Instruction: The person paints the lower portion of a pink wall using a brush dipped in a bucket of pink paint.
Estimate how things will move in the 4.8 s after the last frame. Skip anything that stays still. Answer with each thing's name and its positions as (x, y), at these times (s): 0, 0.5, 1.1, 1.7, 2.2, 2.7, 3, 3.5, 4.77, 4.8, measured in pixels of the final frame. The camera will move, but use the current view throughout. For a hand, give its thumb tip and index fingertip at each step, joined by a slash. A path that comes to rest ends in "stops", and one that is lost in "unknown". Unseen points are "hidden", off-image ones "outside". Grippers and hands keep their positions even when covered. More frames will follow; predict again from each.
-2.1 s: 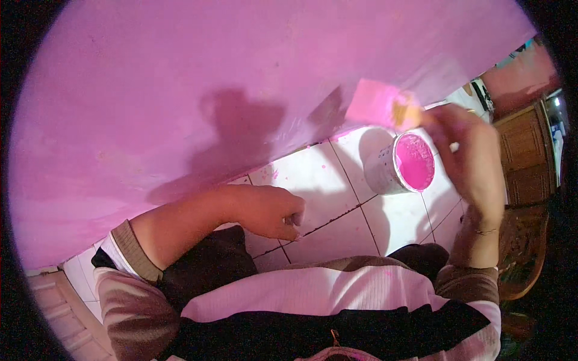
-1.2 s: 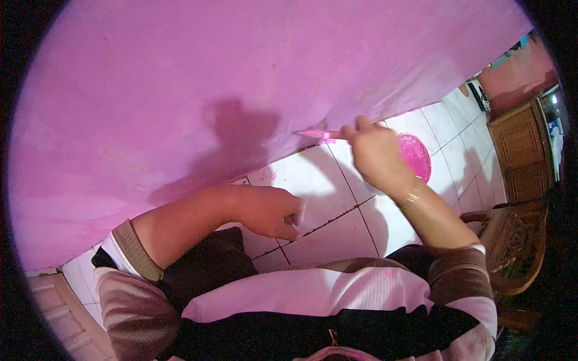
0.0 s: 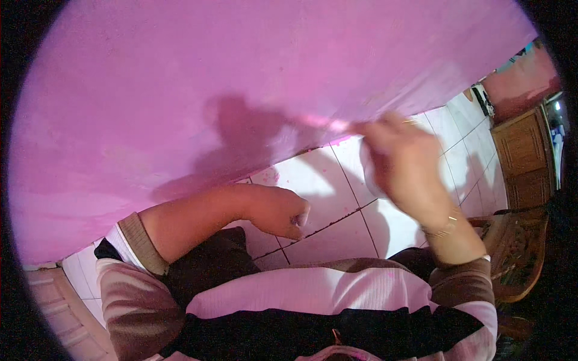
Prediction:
paintbrush with wooden handle: (336, 125) (447, 62) (445, 56) (353, 133) (475, 47) (373, 123) (388, 101) (405, 57) (306, 145) (306, 141)
right hand: (383, 147)/(368, 134) (469, 92)/(471, 74) (464, 80)/(461, 64) (365, 159)/(361, 131) (482, 83)/(482, 59) (384, 152)/(379, 123) (411, 123)/(396, 105) (405, 101)/(410, 60) (325, 161)/(315, 151) (324, 150)/(314, 142)

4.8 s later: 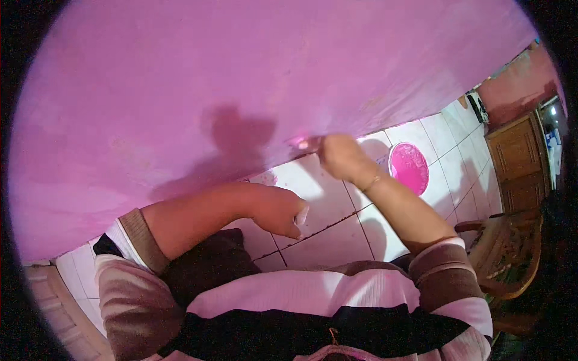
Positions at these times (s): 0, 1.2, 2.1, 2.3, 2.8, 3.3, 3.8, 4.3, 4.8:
paintbrush with wooden handle: (305, 143) (343, 126) (322, 86) (307, 147) (290, 132) (372, 78) (421, 142) (431, 157) (437, 168)
white bucket of pink paint: (401, 170) (401, 170) (401, 170) (401, 170) (401, 170) (401, 170) (401, 170) (414, 176) (425, 178)
left hand: (295, 237)/(292, 225) (300, 237)/(294, 224) (296, 244)/(292, 227) (298, 244)/(294, 229) (293, 244)/(287, 230) (302, 241)/(294, 227) (295, 240)/(287, 225) (377, 155)/(367, 160) (382, 162)/(375, 168)
right hand: (323, 153)/(313, 145) (355, 164)/(350, 128) (334, 138)/(321, 93) (325, 180)/(314, 147) (312, 170)/(295, 137) (367, 121)/(374, 85) (436, 170)/(432, 148) (404, 170)/(404, 173) (446, 172)/(447, 171)

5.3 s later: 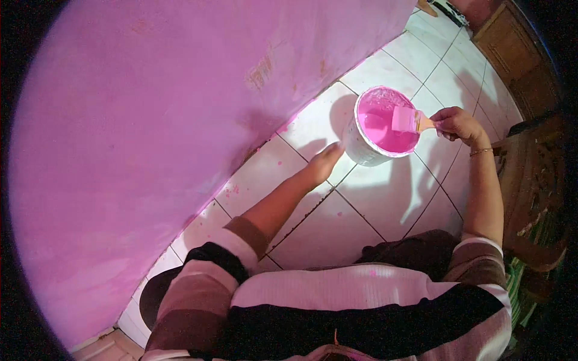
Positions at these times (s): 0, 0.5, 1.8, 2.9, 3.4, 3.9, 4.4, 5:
paintbrush with wooden handle: (419, 121) (425, 113) (277, 70) (284, 110) (274, 106) (259, 78) (262, 116) (231, 44)
white bucket of pink paint: (382, 127) (357, 123) stops
left hand: (342, 147)/(337, 141) (297, 229)/(280, 180) unknown
right hand: (437, 126)/(436, 129) (442, 120)/(438, 117) (308, 73)/(304, 68) (306, 129)/(291, 103) (304, 133)/(283, 109) (275, 74)/(278, 70) (276, 116)/(273, 115) (264, 88)/(230, 46)

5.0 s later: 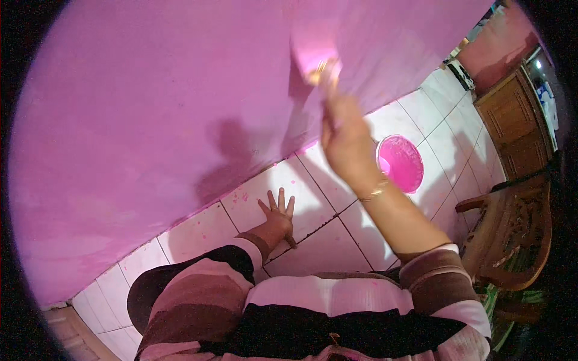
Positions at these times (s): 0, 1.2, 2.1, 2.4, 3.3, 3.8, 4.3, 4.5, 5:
paintbrush with wooden handle: (322, 69) (292, 147) (344, 103) (355, 132) (357, 128) (349, 109) (369, 90) (343, 123) (338, 113)
right hand: (330, 118)/(326, 73) (306, 174)/(301, 156) (350, 125)/(348, 110) (365, 139)/(364, 120) (347, 139)/(354, 131) (344, 122)/(349, 114) (360, 102)/(366, 98) (338, 131)/(339, 128) (330, 118)/(332, 117)

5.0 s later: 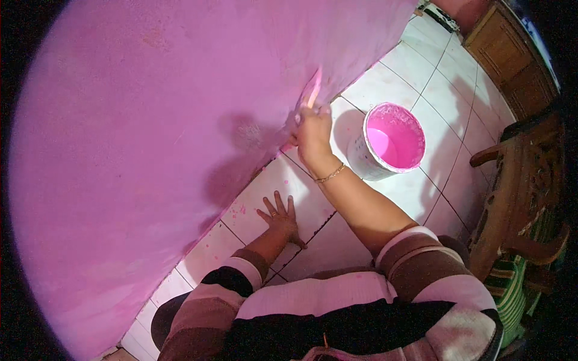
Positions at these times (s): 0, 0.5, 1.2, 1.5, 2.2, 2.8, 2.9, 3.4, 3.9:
paintbrush with wooden handle: (312, 97) (331, 92) (337, 88) (373, 3) (319, 96) (311, 93) (318, 126) (307, 25) (322, 120)
right hand: (303, 106)/(307, 104) (323, 97)/(323, 95) (328, 94)/(329, 95) (360, 31)/(363, 20) (308, 102)/(312, 101) (310, 118)/(314, 103) (310, 133)/(315, 128) (283, 84)/(298, 52) (325, 142)/(324, 118)

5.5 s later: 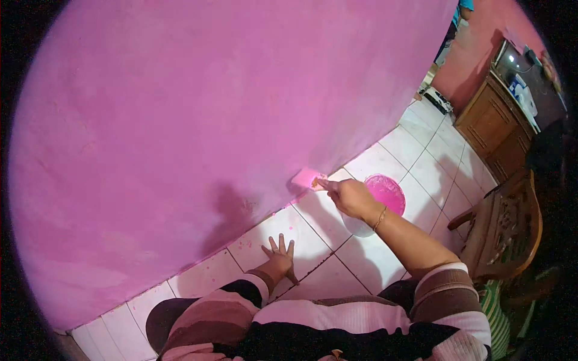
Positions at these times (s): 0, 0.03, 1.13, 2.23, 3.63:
paintbrush with wooden handle: (317, 182) (316, 181) (317, 205) (371, 204) (401, 204)
left hand: (292, 263)/(290, 237) (293, 263)/(291, 237) (280, 262)/(272, 247) (287, 282)/(273, 238) (351, 225)/(345, 208)
right hand: (331, 185)/(321, 171) (331, 190)/(321, 179) (334, 214)/(323, 209) (372, 203)/(375, 201) (412, 205)/(414, 207)

